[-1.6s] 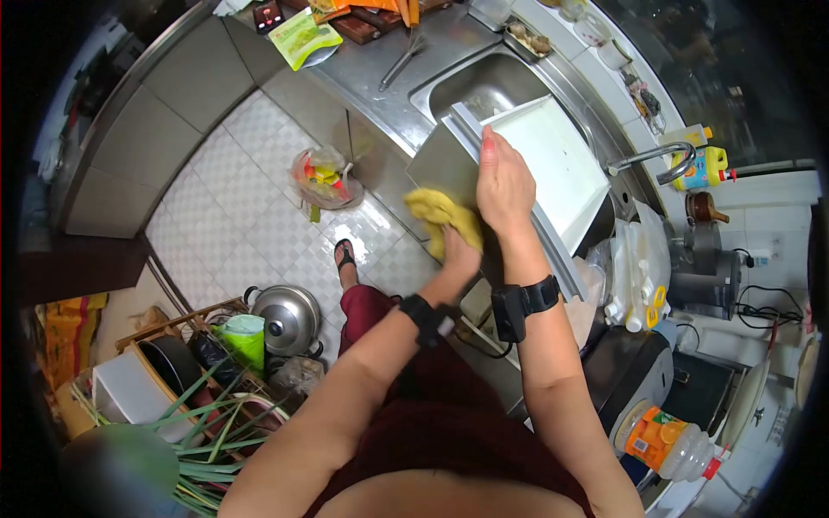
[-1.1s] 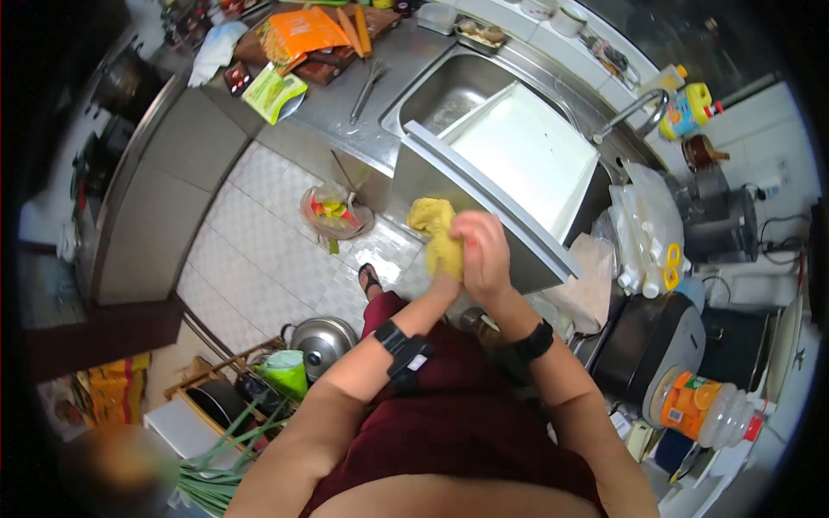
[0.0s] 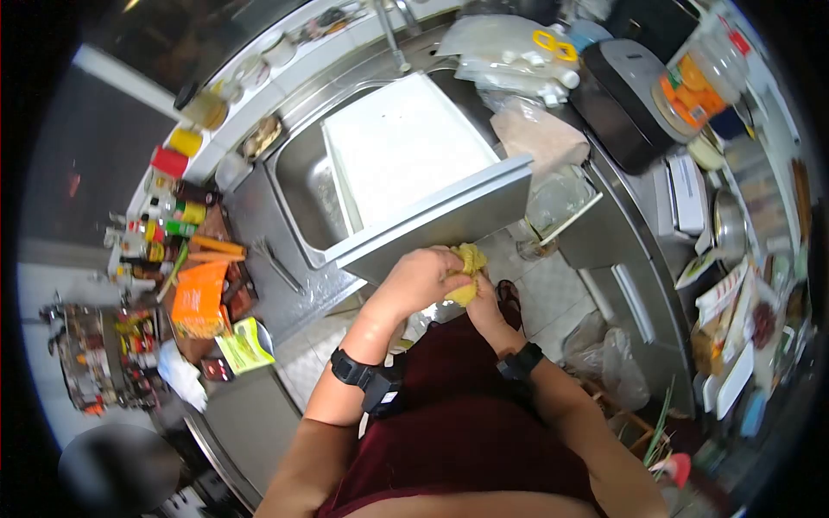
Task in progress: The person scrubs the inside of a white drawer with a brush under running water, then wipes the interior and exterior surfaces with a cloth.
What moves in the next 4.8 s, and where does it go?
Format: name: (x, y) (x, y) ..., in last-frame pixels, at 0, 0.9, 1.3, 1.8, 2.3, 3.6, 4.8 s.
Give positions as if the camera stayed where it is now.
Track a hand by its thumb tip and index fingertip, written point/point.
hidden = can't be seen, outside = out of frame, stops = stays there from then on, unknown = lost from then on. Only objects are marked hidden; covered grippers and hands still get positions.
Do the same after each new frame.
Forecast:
white drawer with steel front: (414, 175) (424, 175) (428, 176) (427, 174) (428, 171) (416, 168) (374, 180)
yellow cloth: (466, 272) (499, 212) (483, 227) (510, 222) (528, 186) (531, 177) (371, 274)
left hand: (466, 278)/(458, 268) (451, 200)/(440, 198) (452, 197)/(440, 200) (452, 197)/(440, 199) (454, 195)/(441, 197) (444, 197)/(435, 201) (448, 243)/(447, 222)
right hand: (454, 281)/(455, 262) (481, 214)/(500, 209) (458, 224)/(468, 223) (497, 216)/(514, 213) (517, 184)/(530, 176) (506, 188)/(515, 184) (368, 266)/(362, 272)

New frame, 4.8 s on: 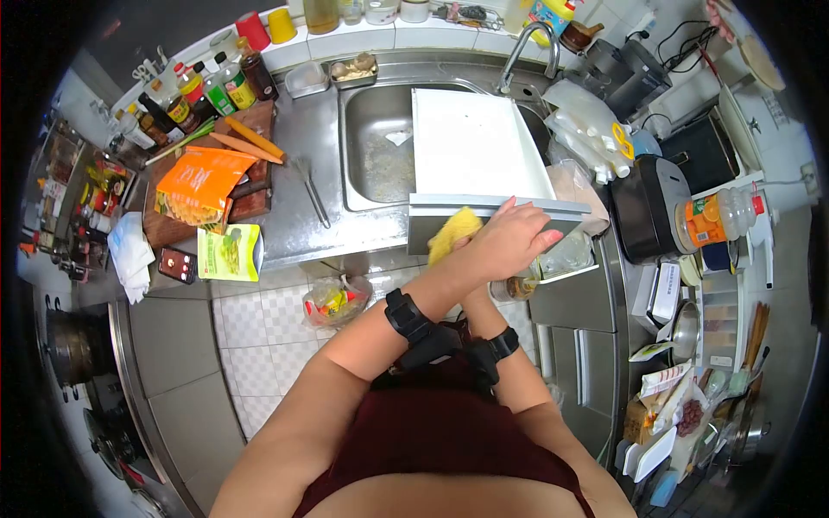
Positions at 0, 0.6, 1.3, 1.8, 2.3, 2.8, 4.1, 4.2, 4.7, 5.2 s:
yellow cloth: (453, 233) (494, 186) (564, 217) (547, 244) (558, 250) (585, 211) (582, 242) (583, 240) (585, 235) (587, 234)
left hand: (554, 235)/(547, 222) (481, 179)/(480, 174) (494, 187)/(492, 185) (494, 204)/(488, 195) (496, 221)/(480, 203) (497, 225)/(483, 208) (493, 260)/(481, 248) (492, 257)/(481, 245) (493, 254)/(481, 240) (493, 248)/(480, 231)
right hand: (458, 225)/(444, 229) (450, 187)/(459, 184) (578, 200)/(590, 202) (582, 227)/(586, 225) (592, 213)/(589, 224) (519, 203)/(532, 191) (517, 257)/(533, 245) (517, 254)/(534, 241) (518, 251)/(535, 237) (519, 245)/(536, 229)

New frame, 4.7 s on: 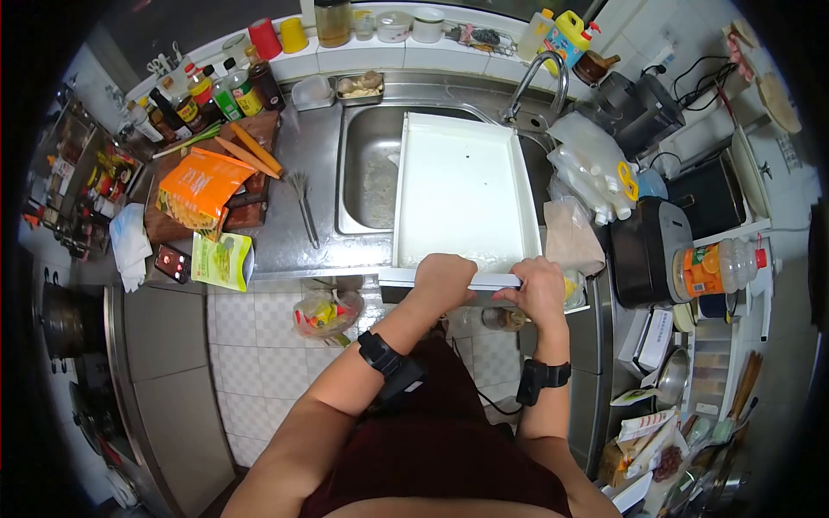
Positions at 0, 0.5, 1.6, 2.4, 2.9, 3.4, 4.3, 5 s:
white drawer with steel front: (464, 202) (463, 207) (433, 196) (394, 191) (376, 189) (382, 167) (388, 168) (367, 167)
yellow cloth: (570, 285) (571, 284) (560, 243) (512, 176) (441, 174) (409, 187) (411, 205) (356, 191)
left hand: (472, 296)/(462, 281) (473, 290)/(462, 271) (445, 272)/(427, 249) (393, 247)/(375, 233) (363, 261)/(354, 248) (366, 279)/(361, 246) (368, 287)/(364, 255) (353, 280)/(337, 247)
right hand: (498, 296)/(517, 282) (500, 290)/(519, 275) (487, 251)/(497, 243) (424, 202)/(432, 189) (357, 210)/(364, 206) (328, 250)/(333, 243) (335, 269)/(333, 255) (311, 272)/(309, 260)

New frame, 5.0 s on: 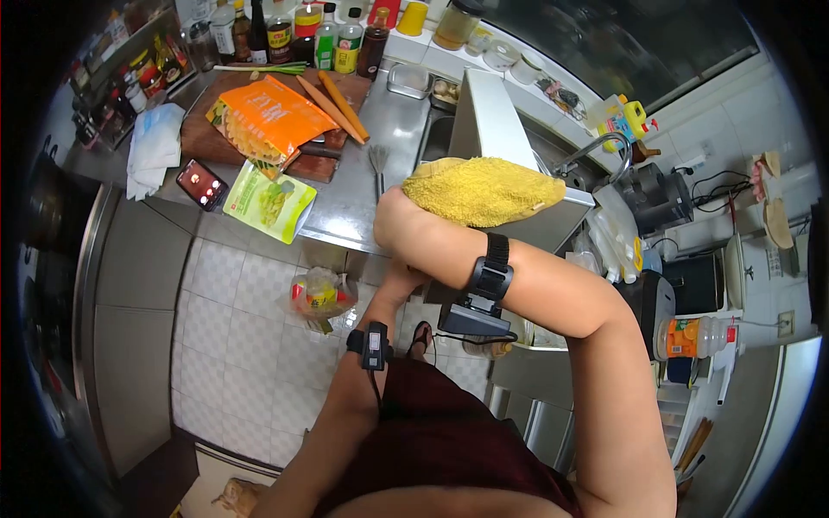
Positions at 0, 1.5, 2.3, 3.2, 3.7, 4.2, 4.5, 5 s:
white drawer with steel front: (495, 175) (508, 180) (526, 211) (523, 239) (521, 241) (515, 240) (511, 233) (512, 226)
yellow cloth: (482, 190) (533, 229) (587, 296) (563, 330) (546, 322) (581, 262) (500, 255) (484, 257)
left hand: (443, 268)/(424, 232) (453, 282)/(448, 257) (484, 300)/(476, 280) (495, 315)/(487, 299) (498, 325)/(480, 311) (515, 316)/(476, 308) (509, 293)/(475, 304) (495, 266)/(471, 283)
right hand: (408, 246)/(403, 234) (450, 255)/(455, 254) (529, 284)/(535, 286) (526, 317)/(537, 312) (554, 328)/(554, 314) (610, 230)/(607, 209) (549, 230)/(543, 221) (479, 246)/(481, 222)

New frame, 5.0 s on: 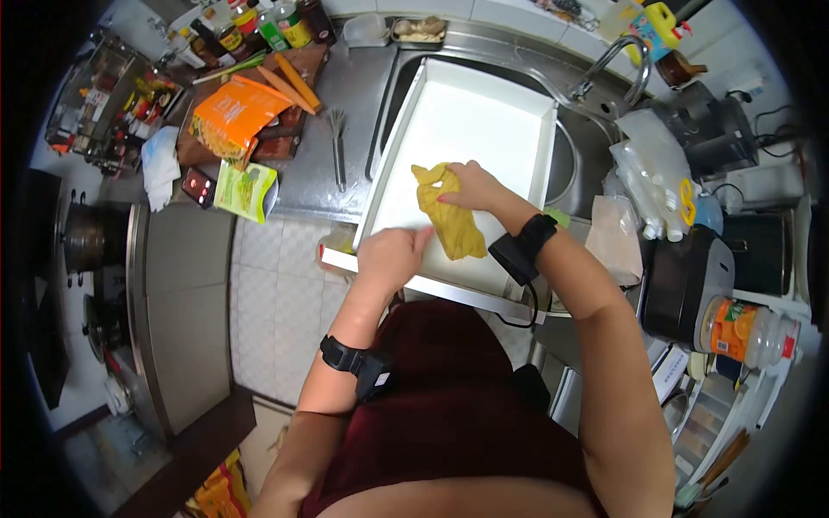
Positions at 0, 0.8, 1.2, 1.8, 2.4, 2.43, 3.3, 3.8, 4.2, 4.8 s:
white drawer with steel front: (459, 175) (474, 181) (470, 182) (471, 180) (471, 171) (471, 171) (468, 162) (468, 165) stops
yellow cloth: (448, 214) (454, 260) (477, 253) (449, 247) (421, 165) (422, 164) (421, 149) (449, 98) (488, 115) (517, 126)
left hand: (431, 229)/(411, 250) (397, 210)/(394, 212) (413, 212)/(401, 215) (412, 213)/(400, 212) (411, 218)/(401, 213) (410, 217)/(401, 212) (425, 224)/(410, 199) stops
right hand: (443, 200)/(449, 170) (456, 270)/(455, 274) (472, 237)/(463, 223) (463, 289)/(435, 275) (426, 157)/(412, 146) (427, 157)/(413, 145) (417, 153)/(414, 149) (443, 96)/(443, 91) (491, 110)/(493, 113) (524, 127)/(527, 109)

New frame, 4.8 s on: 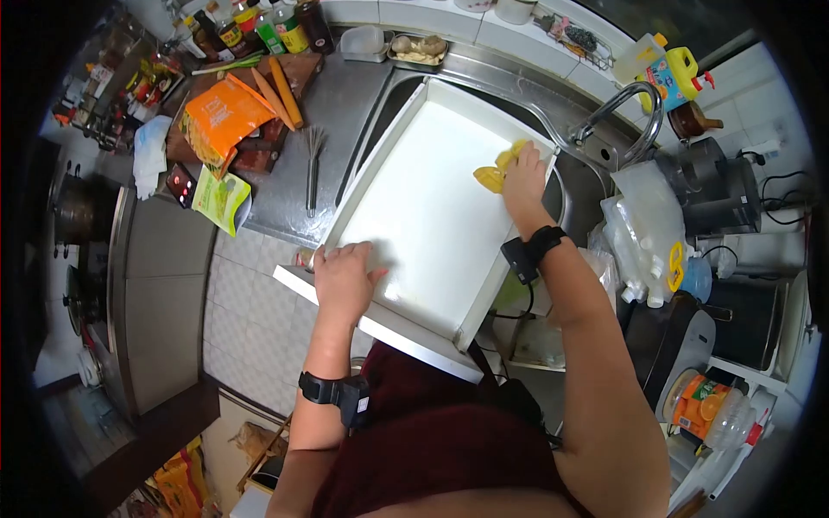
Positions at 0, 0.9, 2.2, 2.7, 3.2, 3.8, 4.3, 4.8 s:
white drawer with steel front: (434, 218) (431, 227) (426, 220) (409, 226) (400, 228) (402, 226) (405, 226) (398, 232)
yellow cloth: (503, 168) (439, 282) (465, 171) (420, 166) (410, 243) (450, 172) (414, 272) (420, 229)
left hand: (380, 271)/(367, 246) (381, 268)/(368, 249) (376, 269)/(366, 255) (375, 280)/(371, 275) (361, 274)/(362, 274) (354, 262)/(354, 262) stops
right hand: (511, 169)/(517, 149) (445, 299)/(451, 283) (467, 155)/(491, 135) (405, 150)/(411, 122) (403, 237)/(385, 224) (449, 148)/(465, 145) (419, 235)/(420, 225) (415, 268)/(410, 214)

